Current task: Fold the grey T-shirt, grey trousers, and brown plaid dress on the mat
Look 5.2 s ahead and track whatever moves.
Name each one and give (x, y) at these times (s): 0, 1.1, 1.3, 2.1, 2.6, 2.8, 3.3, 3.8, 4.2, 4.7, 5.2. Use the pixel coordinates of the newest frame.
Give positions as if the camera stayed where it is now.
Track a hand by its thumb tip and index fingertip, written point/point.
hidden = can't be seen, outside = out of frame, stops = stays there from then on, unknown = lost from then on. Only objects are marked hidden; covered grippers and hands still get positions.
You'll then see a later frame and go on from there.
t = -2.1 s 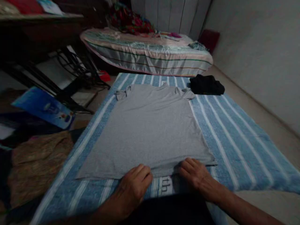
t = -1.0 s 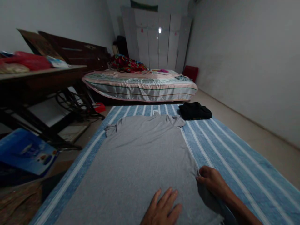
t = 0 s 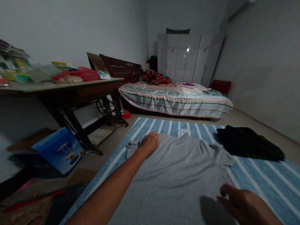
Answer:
grey T-shirt: (171, 181) (161, 180) (162, 182) (166, 178) (164, 179) stops
left hand: (158, 140)/(159, 139) (151, 132)/(149, 133) (150, 133)/(148, 134) (166, 146)/(163, 139) (164, 144)/(160, 137) (163, 143)/(160, 137) (167, 156)/(161, 146) (168, 159)/(161, 149) (172, 169)/(165, 157) (175, 175)/(167, 161) (176, 183)/(171, 167)

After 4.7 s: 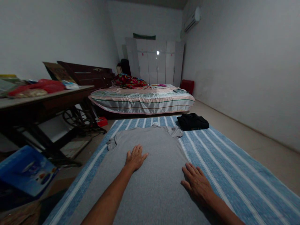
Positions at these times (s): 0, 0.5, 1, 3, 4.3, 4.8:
grey T-shirt: (150, 172) (150, 172) (147, 180) (135, 174) (143, 138) (146, 135)
left hand: (146, 153)/(142, 148) (147, 157)/(145, 151) (148, 161)/(145, 154) outside (115, 131)/(118, 134) (145, 161)/(147, 153)
right hand: (183, 181)/(182, 169) (186, 182)/(185, 171) (199, 208)/(195, 191) (180, 162)/(184, 162) unknown

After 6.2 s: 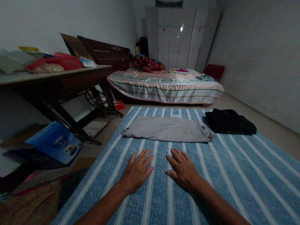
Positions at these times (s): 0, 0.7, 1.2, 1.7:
left hand: (151, 167)/(154, 157) (139, 164)/(142, 156) unknown

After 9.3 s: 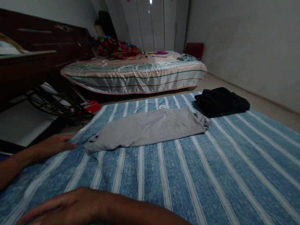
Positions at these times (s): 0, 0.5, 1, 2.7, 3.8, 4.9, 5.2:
left hand: (80, 141)/(78, 147) (78, 158)/(84, 151) (112, 165)/(119, 151) (93, 192)/(93, 180) (144, 161)/(134, 148) (164, 158)/(155, 148) (168, 153)/(161, 140)

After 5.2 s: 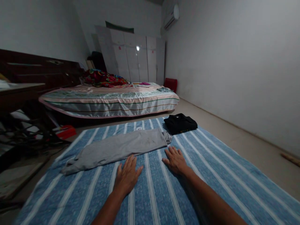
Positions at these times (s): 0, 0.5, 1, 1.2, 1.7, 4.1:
left hand: (140, 168)/(135, 159) (139, 169)/(135, 159) (138, 169)/(135, 159) (139, 168)/(135, 158) (140, 168)/(135, 158) (93, 150)/(96, 148)
right hand: (163, 159)/(165, 151) (179, 150)/(182, 144) (186, 149)/(190, 144) (188, 149)/(191, 144) (187, 153)/(191, 146) (158, 131)/(159, 131)

